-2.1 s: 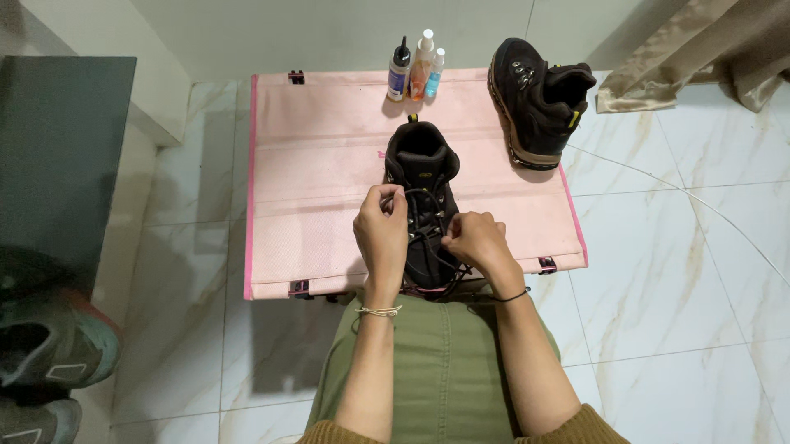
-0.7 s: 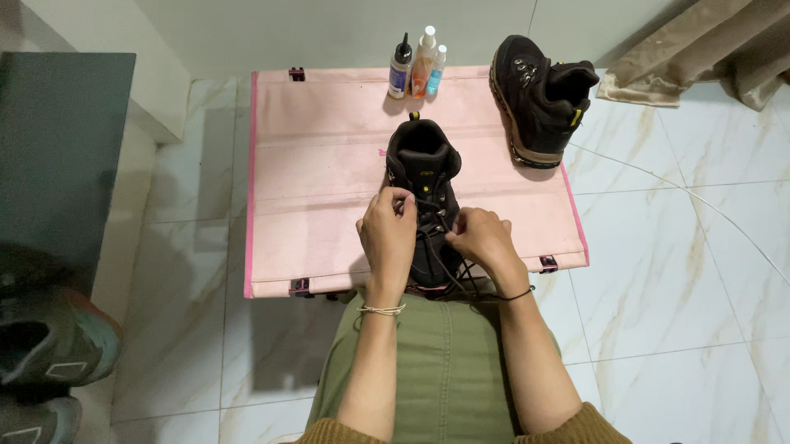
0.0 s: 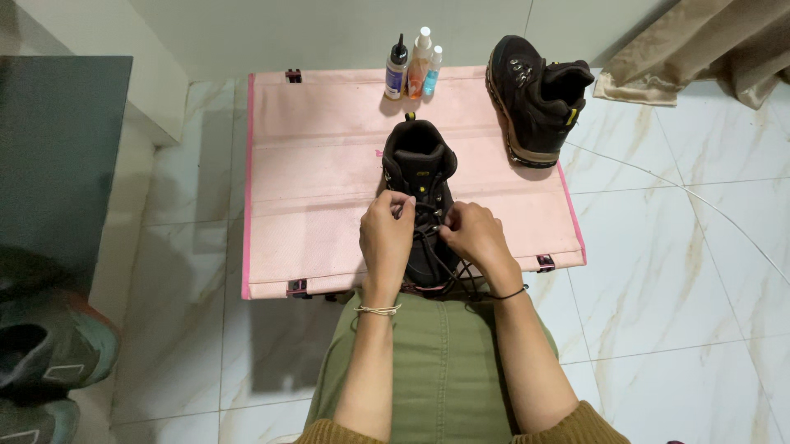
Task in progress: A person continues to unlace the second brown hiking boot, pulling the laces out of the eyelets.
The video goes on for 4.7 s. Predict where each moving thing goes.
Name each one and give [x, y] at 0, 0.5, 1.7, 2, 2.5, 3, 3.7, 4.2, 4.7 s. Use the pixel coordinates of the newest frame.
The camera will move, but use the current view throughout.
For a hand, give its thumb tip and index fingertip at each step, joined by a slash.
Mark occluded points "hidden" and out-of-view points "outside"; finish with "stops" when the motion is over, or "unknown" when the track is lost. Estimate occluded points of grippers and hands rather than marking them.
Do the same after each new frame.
left hand: [408, 199]/[409, 205] [406, 193]/[406, 189] [409, 189]/[402, 200] [411, 185]/[408, 201] [410, 187]/[407, 201] [412, 187]/[408, 199] [411, 186]/[409, 202] stops
right hand: [442, 229]/[448, 228] [452, 241]/[456, 242] [442, 225]/[447, 225] [447, 238]/[453, 238] [445, 238]/[452, 240] [440, 222]/[446, 224] [441, 223]/[445, 225] [438, 222]/[445, 221] [443, 232]/[447, 228]

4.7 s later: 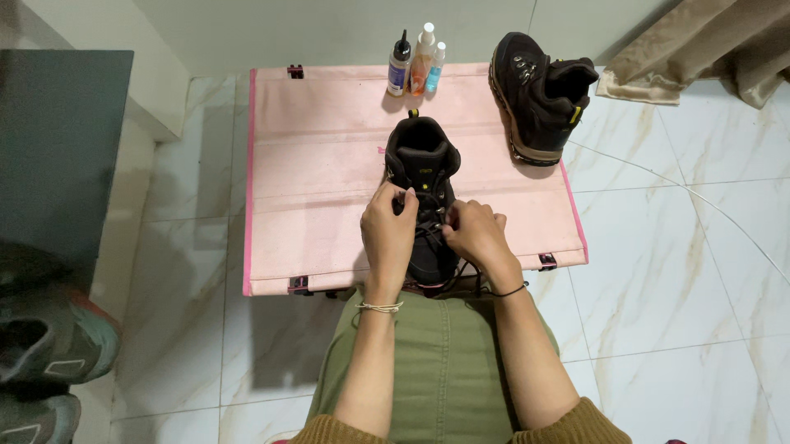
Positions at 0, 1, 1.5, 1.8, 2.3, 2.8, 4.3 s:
left hand: [407, 190]/[409, 204] [415, 196]/[414, 205] [418, 202]/[414, 200] [431, 214]/[378, 171] [426, 218]/[385, 182] [425, 219]/[386, 183] [419, 208]/[389, 185]

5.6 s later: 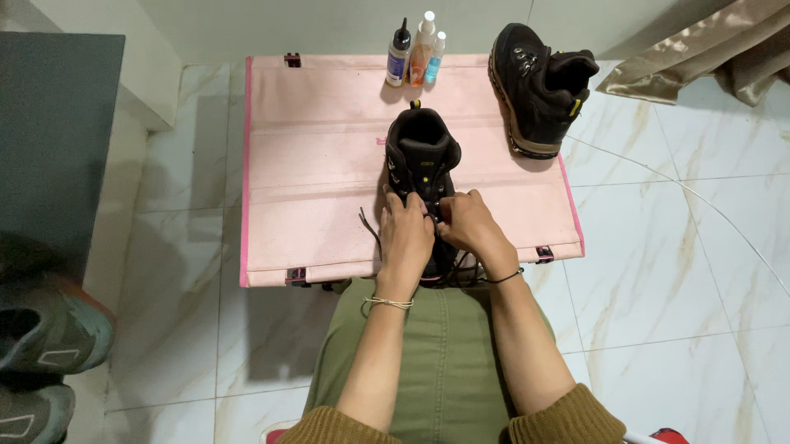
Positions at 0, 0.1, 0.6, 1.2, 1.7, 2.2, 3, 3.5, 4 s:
dark shoelace: [436, 224] [435, 225] [424, 221] [445, 225] [426, 195] [439, 181] [377, 200] [404, 213] [432, 220]
left hand: [427, 220]/[420, 215] [428, 220]/[419, 215] [402, 197]/[401, 198] [433, 222]/[448, 214] [389, 179]/[392, 171] [416, 189]/[391, 149] [368, 187]/[310, 174] [378, 181]/[379, 164] [423, 209]/[422, 211]
right hand: [441, 226]/[444, 226] [441, 225]/[446, 226] [442, 216]/[446, 217] [453, 222]/[461, 221] [454, 181]/[454, 181] [458, 161]/[449, 172] [418, 231]/[414, 220] [417, 238]/[420, 228] [464, 199]/[464, 194]

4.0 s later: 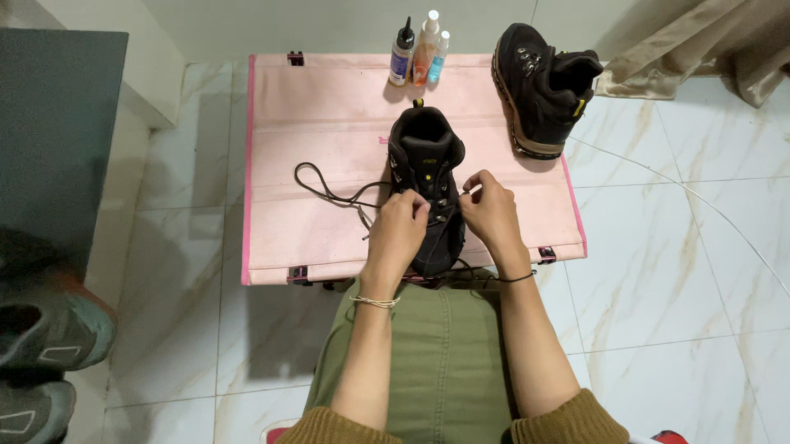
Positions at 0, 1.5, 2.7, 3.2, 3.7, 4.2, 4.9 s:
dark shoelace: [434, 220] [424, 221] stops
left hand: [425, 208]/[424, 210] [393, 208]/[396, 204] [415, 211]/[401, 218] [410, 193]/[401, 210] [414, 202]/[403, 207] stops
right hand: [467, 198]/[466, 193] [497, 174]/[493, 153] [417, 232]/[424, 226] [420, 230]/[428, 229] [418, 232]/[425, 228] [420, 243]/[429, 242] [423, 249]/[431, 244]

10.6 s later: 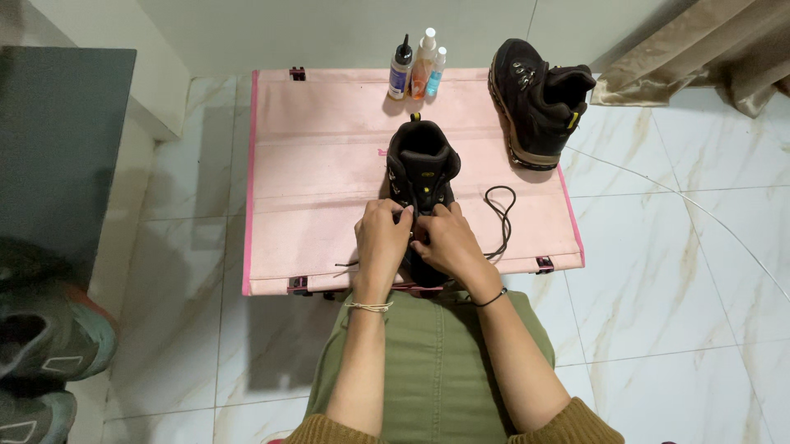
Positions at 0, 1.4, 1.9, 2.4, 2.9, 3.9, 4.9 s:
dark shoelace: [415, 226] [418, 221] [414, 220] [414, 218] [413, 224] [432, 208] [419, 211]
left hand: [411, 208]/[404, 213] [416, 191]/[401, 209] [418, 184]/[398, 210] [408, 179]/[397, 210] [408, 182]/[394, 209] [425, 188]/[410, 205] [413, 210]/[404, 210]
right hand: [416, 245]/[423, 241] [417, 245]/[426, 242] [410, 243]/[424, 240] [415, 242]/[427, 238] [416, 240]/[426, 239] [426, 232]/[439, 232] [419, 229]/[428, 229]

